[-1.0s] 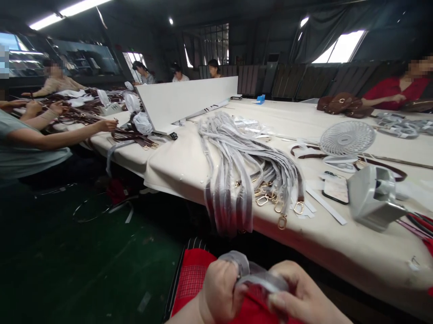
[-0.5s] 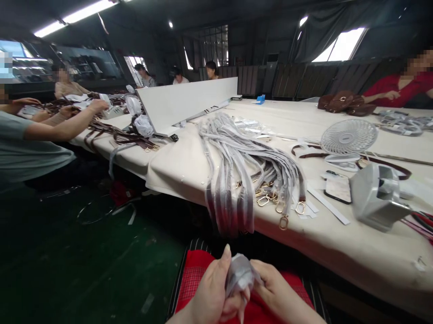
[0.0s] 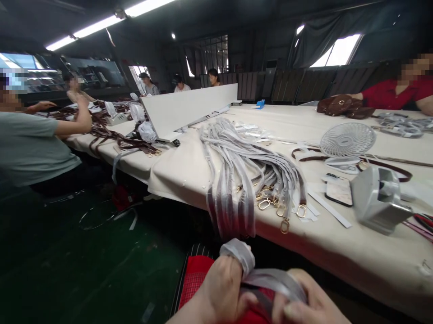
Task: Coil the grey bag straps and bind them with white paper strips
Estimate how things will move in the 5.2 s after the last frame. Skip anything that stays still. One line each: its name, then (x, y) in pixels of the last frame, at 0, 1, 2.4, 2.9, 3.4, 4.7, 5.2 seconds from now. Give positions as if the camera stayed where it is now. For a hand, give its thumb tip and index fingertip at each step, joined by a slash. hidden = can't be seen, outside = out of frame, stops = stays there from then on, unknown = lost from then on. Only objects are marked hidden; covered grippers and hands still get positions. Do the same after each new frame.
grey plastic-sleeved bag strap: (244, 263) (223, 270) (232, 251) (251, 312) (247, 299) (250, 262) (251, 281)
left hand: (257, 292)/(251, 269) (210, 241)/(223, 295) (237, 260)/(235, 234) (250, 298)/(228, 316) (245, 315)/outside (243, 246)/(247, 249) (250, 256)/(249, 253)

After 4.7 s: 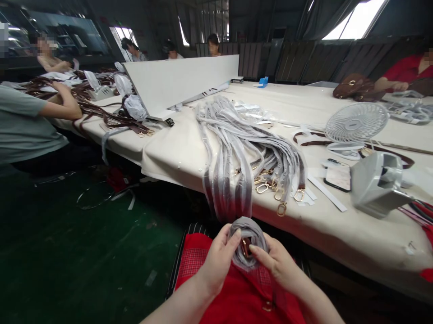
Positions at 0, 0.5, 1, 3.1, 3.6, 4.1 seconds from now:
grey plastic-sleeved bag strap: (246, 243) (246, 259) (246, 277) hidden hidden (243, 314)
left hand: (239, 229)/(243, 230) (246, 237)/(245, 234) (249, 249)/(249, 252) unknown
right hand: (250, 248)/(245, 245) (242, 260)/(250, 256) (248, 268)/(248, 272) (311, 192)/(313, 195) (310, 189)/(315, 193) unknown

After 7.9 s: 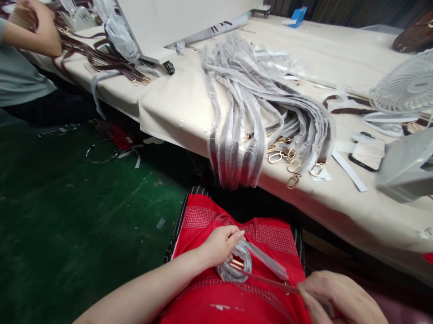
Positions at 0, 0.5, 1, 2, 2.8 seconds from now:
grey plastic-sleeved bag strap: (235, 263) (235, 263) (234, 262) (241, 266) (245, 271)
white paper strip: hidden hidden (252, 277) (247, 242) (248, 245)
left hand: (245, 232)/(243, 243) (246, 232)/(244, 244) (244, 231)/(242, 243) (245, 245)/(243, 258) (247, 250)/(244, 238)

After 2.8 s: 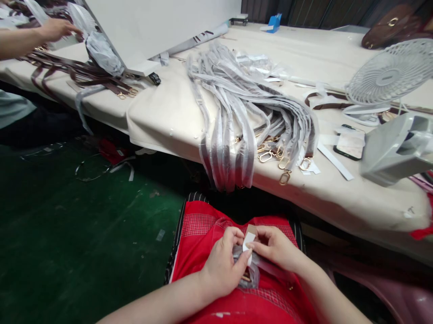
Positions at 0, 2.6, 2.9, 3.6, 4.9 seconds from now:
grey plastic-sleeved bag strap: (247, 272) hidden (252, 224) (242, 218) (250, 249)
white paper strip: (248, 246) hidden (251, 236) (246, 231) (248, 243)
right hand: (247, 246)/(247, 246) (413, 167)/(396, 174) (369, 181)/(359, 186) (253, 236)/(254, 248) (263, 256)/(249, 227)

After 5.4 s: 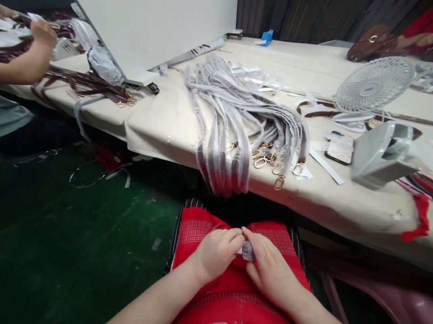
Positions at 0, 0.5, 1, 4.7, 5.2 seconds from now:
grey plastic-sleeved bag strap: (248, 251) (250, 260) (251, 256) hidden hidden
left hand: (238, 245)/(244, 244) (232, 250)/(241, 238) (239, 250)/(247, 230) unknown
right hand: (255, 260)/(244, 230) (244, 235)/(241, 249) (240, 234)/(245, 246) unknown

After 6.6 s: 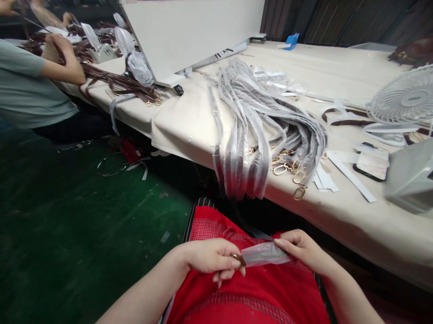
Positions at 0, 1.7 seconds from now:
grey plastic-sleeved bag strap: (261, 254) (271, 224)
left hand: (246, 268)/(244, 279) (255, 220)/(256, 224)
right hand: (274, 241)/(292, 256) (288, 235)/(283, 242)

